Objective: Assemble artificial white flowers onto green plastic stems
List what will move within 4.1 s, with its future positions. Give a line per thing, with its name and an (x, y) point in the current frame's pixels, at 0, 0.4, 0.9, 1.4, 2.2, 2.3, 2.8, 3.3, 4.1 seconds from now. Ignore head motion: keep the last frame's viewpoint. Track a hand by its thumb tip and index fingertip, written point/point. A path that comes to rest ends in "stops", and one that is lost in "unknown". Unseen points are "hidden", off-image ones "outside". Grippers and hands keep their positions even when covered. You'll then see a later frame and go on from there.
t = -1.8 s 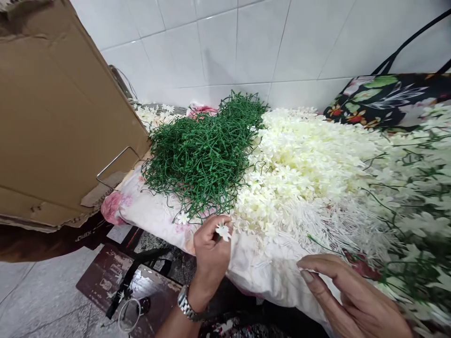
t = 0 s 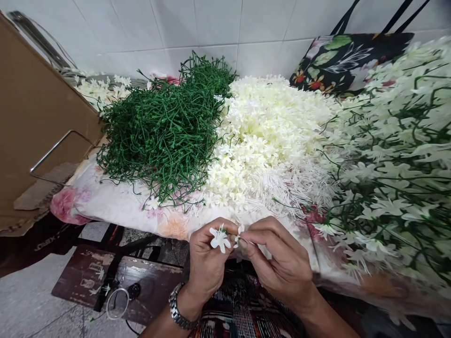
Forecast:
green stem with white flowers: (221, 238) (215, 236) (212, 243) (219, 256) (230, 251) (230, 252) (233, 249) (223, 249) (228, 245)
small white blossom: (240, 235) (236, 236) (242, 236) (241, 244) (237, 239) (237, 239) (237, 239) stops
left hand: (239, 237)/(236, 236) (236, 236)/(231, 237) (227, 238)/(239, 236) (227, 245)/(242, 250) (224, 251)/(220, 258) (223, 252)/(221, 259) (223, 253)/(221, 254) (223, 249)/(221, 261) (226, 244)/(226, 256)
right hand: (247, 239)/(241, 241) (241, 247)/(239, 228) (247, 237)/(242, 240) (246, 245)/(240, 250) (247, 234)/(238, 242) (247, 234)/(239, 243) (244, 233)/(237, 243) (244, 250)/(240, 233) (244, 233)/(240, 243)

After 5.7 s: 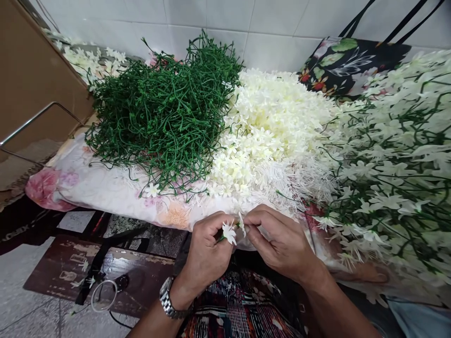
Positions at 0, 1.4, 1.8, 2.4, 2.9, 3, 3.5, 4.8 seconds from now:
green stem with white flowers: (228, 233) hidden hidden (352, 273) stops
small white blossom: hidden hidden hidden (215, 218) (236, 219) (239, 220) (255, 223) (246, 222)
thin white plastic stamen: hidden hidden hidden (239, 216) (263, 211) (266, 210) (269, 222) (256, 221)
left hand: (228, 232)/(240, 238) (232, 203)/(240, 210) (224, 206)/(233, 205) (218, 219)/(211, 211) (241, 219)/(232, 216) (246, 219)/(235, 217) (263, 223)/(252, 219) (251, 224)/(241, 219)

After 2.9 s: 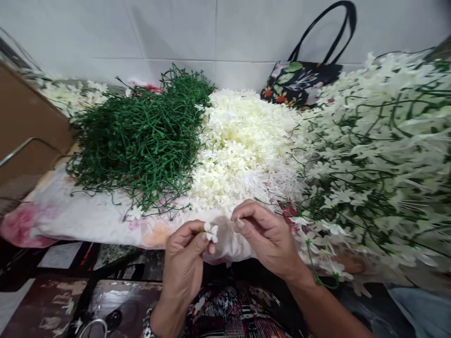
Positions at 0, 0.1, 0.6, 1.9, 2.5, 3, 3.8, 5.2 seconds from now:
small white blossom: (211, 232) (214, 233) (228, 234) (221, 233) (220, 232) (218, 236) (225, 223) hidden
thin white plastic stamen: (235, 221) (237, 220) (239, 231) (230, 232) (224, 230) (222, 233) hidden hidden
left hand: (214, 232)/(208, 230) (218, 231)/(212, 230) (233, 233)/(226, 230) (225, 235)/(217, 232) (223, 235)/(215, 233) (221, 236)/(217, 235) (309, 290)/(324, 299) unknown
right hand: (236, 220)/(232, 225) (236, 222)/(234, 226) (232, 230)/(230, 235) (228, 232)/(226, 233) (226, 233)/(222, 234) (225, 235)/(219, 237) (229, 222)/(225, 228) unknown

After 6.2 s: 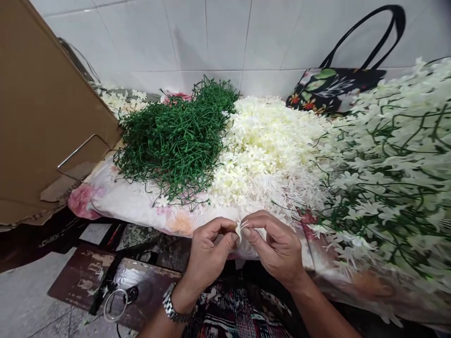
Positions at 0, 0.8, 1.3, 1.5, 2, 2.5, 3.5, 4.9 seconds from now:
small white blossom: (238, 231) (226, 239) (228, 241) (228, 242) (238, 244) (242, 229) (258, 234) (251, 235)
thin white plastic stamen: (244, 224) (233, 237) (230, 238) (235, 242) (244, 242) (248, 230) (265, 229) (259, 235)
left hand: (237, 232)/(238, 236) (228, 240)/(230, 245) (230, 241)/(235, 249) (230, 239)/(232, 254) (232, 241)/(240, 256) (187, 196)/(196, 197) (233, 254)/(244, 245) (237, 235)/(251, 240)
right hand: (246, 228)/(244, 232) (236, 241)/(228, 240) (236, 242)/(225, 243) (236, 248)/(228, 236) (243, 241)/(236, 241) (247, 233)/(242, 232) (258, 231)/(258, 232) (257, 238)/(252, 235)

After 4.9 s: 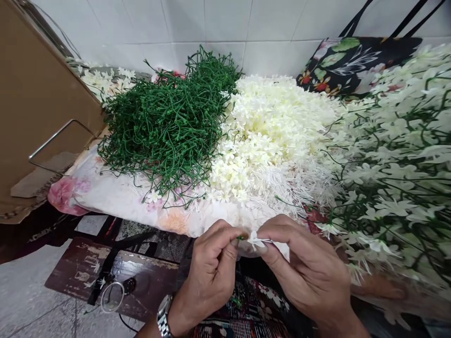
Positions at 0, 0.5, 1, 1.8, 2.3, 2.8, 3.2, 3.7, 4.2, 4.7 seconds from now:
small white blossom: (254, 241) (248, 239) (240, 235) (248, 233) (250, 234) (251, 237) (250, 235) (250, 232) (248, 233) (250, 227)
branched green plastic stem: (241, 238) (241, 243) (236, 237) (242, 235) (246, 237) (247, 238) (247, 237) (245, 236) (242, 234) (244, 227)
left hand: (237, 239)/(253, 245) (235, 242)/(239, 264) (234, 233)/(234, 255) (236, 236)/(242, 252) (237, 237)/(247, 249) (238, 238)/(246, 252) (240, 237)/(246, 254) (240, 234)/(248, 253) (237, 232)/(247, 245) (237, 226)/(255, 231)
right hand: (261, 244)/(255, 242) (257, 241)/(249, 244) (250, 233)/(240, 237) (257, 238)/(250, 229) (260, 232)/(254, 239) (256, 235)/(254, 241) (256, 234)/(254, 241) (256, 231)/(253, 237) (259, 238)/(252, 237) (258, 226)/(254, 232)

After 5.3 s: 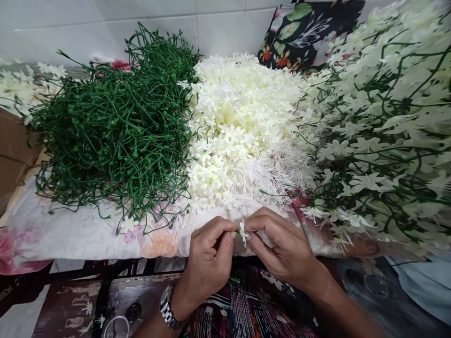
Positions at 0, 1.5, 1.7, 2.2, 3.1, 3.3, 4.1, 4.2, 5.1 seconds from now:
small white blossom: (242, 232) (240, 234) (243, 240) (243, 237) (239, 234) (238, 232) (213, 244) (224, 245) (201, 230)
branched green plastic stem: (237, 233) (230, 270) (232, 280) (237, 267) (237, 260) (238, 259) (230, 250) (238, 256) (214, 219)
left hand: (230, 230)/(238, 240) (232, 232)/(234, 241) (235, 235)/(236, 245) (233, 236)/(241, 249) (230, 235)/(239, 243) (229, 234)/(238, 243) (236, 249)/(232, 253) (243, 256)/(244, 259) (216, 220)/(219, 227)
right hand: (253, 231)/(245, 238) (254, 235)/(249, 233) (257, 242)/(251, 242) (251, 237)/(249, 244) (246, 231)/(243, 238) (244, 230)/(239, 237) (257, 263)/(244, 267) (258, 269)/(246, 270) (272, 230)/(264, 242)

